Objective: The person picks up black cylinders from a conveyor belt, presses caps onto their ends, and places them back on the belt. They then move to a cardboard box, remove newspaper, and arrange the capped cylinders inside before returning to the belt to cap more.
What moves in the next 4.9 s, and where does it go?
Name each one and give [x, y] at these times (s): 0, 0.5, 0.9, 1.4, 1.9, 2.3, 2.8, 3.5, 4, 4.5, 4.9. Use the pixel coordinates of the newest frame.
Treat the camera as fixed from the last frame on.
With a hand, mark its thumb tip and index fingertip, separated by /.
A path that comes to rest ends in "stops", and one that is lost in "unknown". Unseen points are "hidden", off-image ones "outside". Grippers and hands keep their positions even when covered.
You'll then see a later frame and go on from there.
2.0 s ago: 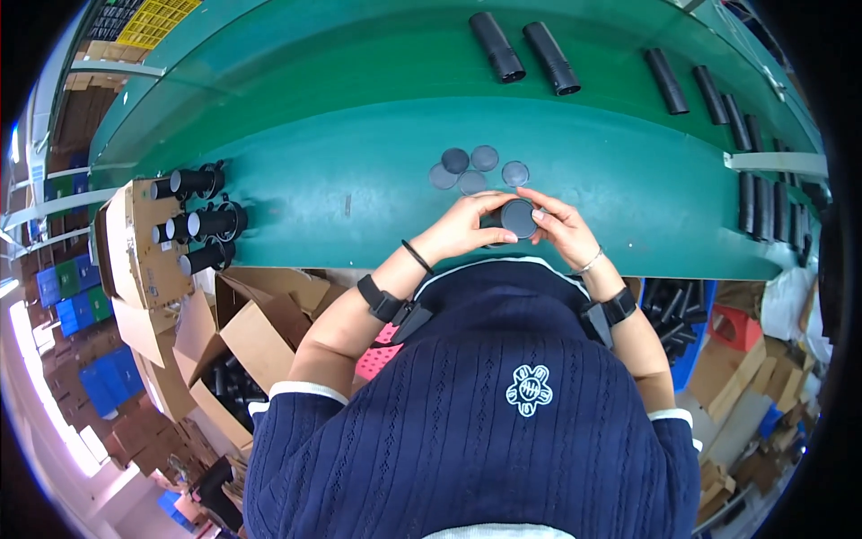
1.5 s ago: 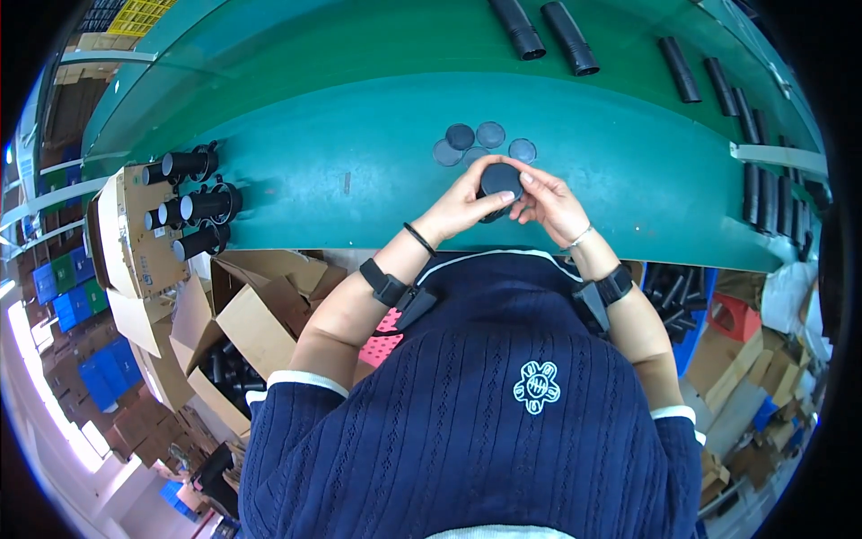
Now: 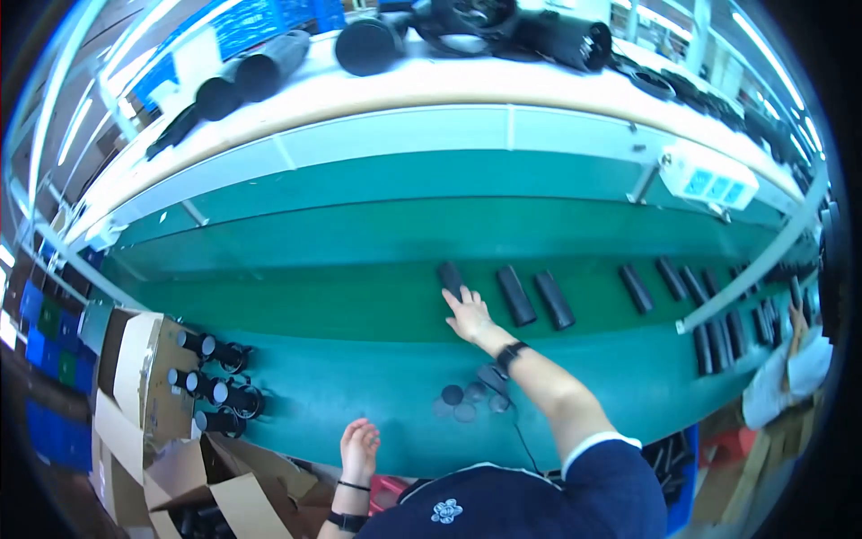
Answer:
black capped cylinder: [451, 282] [462, 307] stops
black capped cylinder: hidden hidden hidden [688, 22] [474, 412] [472, 430] [474, 427] [477, 439] [475, 425] [478, 414] [468, 423]
left hand: [361, 425]/[360, 420] [400, 386]/[402, 381] [388, 391]/[391, 387] [405, 387]/[410, 375] [486, 435]/[478, 397] [481, 447]/[475, 412] [479, 446]/[474, 411] [480, 452]/[481, 420] [479, 444]/[479, 405] [483, 427]/[476, 393] [475, 444]/[475, 406]
right hand: [447, 321]/[443, 294] [502, 418]/[480, 395] [640, 163]/[631, 102] [734, 131]/[747, 84] [491, 431]/[486, 385] [471, 450]/[468, 412] [476, 444]/[475, 406] [481, 456]/[476, 418] [490, 450]/[484, 404] [485, 444]/[488, 388] [476, 441]/[472, 404]

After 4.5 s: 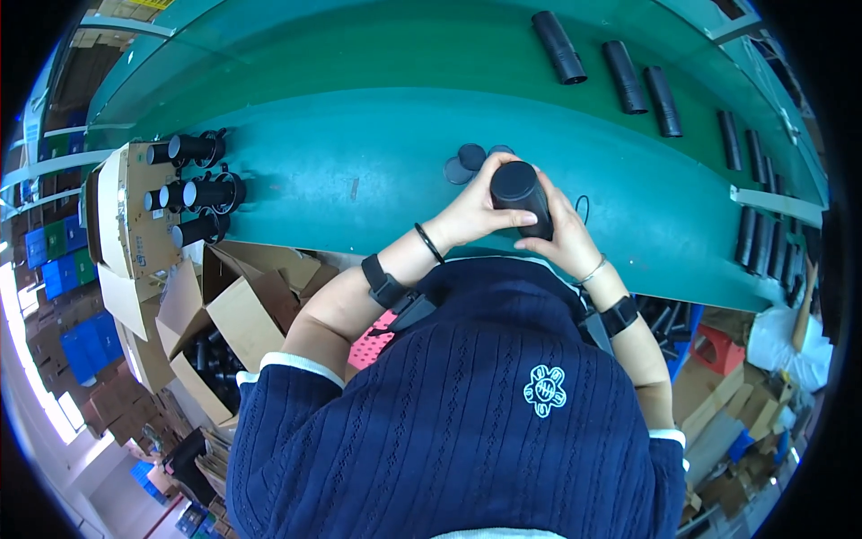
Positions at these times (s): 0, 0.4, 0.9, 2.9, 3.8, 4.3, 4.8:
black capped cylinder: [521, 198] [504, 208] [507, 219] [501, 200] [491, 214] stops
left hand: [528, 220]/[523, 168] [508, 239]/[516, 187] [510, 243]/[517, 194] [512, 232]/[513, 171] [493, 241]/[491, 197] stops
right hand: [522, 243]/[540, 167] [511, 235]/[513, 183] [502, 245]/[511, 189] [509, 239]/[513, 171] [485, 243]/[485, 193] stops

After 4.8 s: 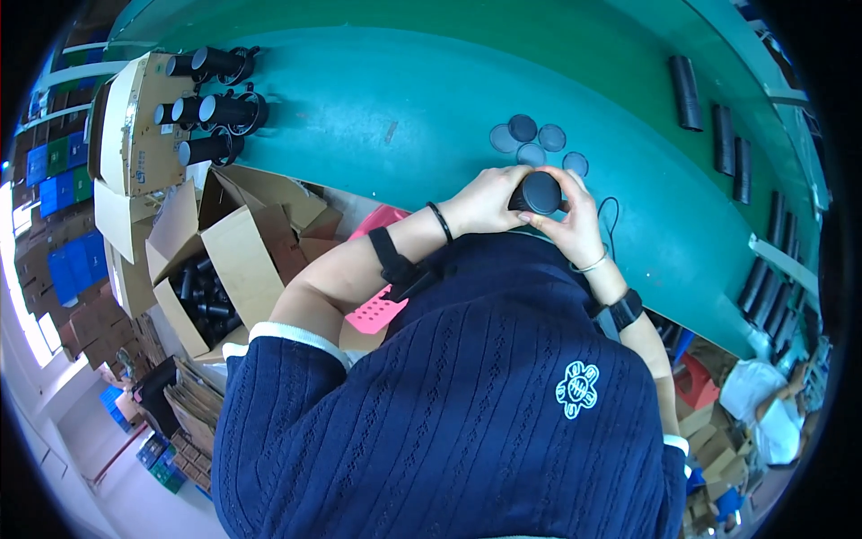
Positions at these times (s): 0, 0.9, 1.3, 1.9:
black capped cylinder: [536, 194] [523, 198] [517, 204] [528, 207]
left hand: [535, 220]/[539, 173] [524, 223]/[530, 169] [522, 229]/[524, 184] [532, 230]/[544, 181]
right hand: [526, 216]/[539, 167] [525, 225]/[529, 168] [518, 228]/[521, 175] [535, 242]/[541, 163]

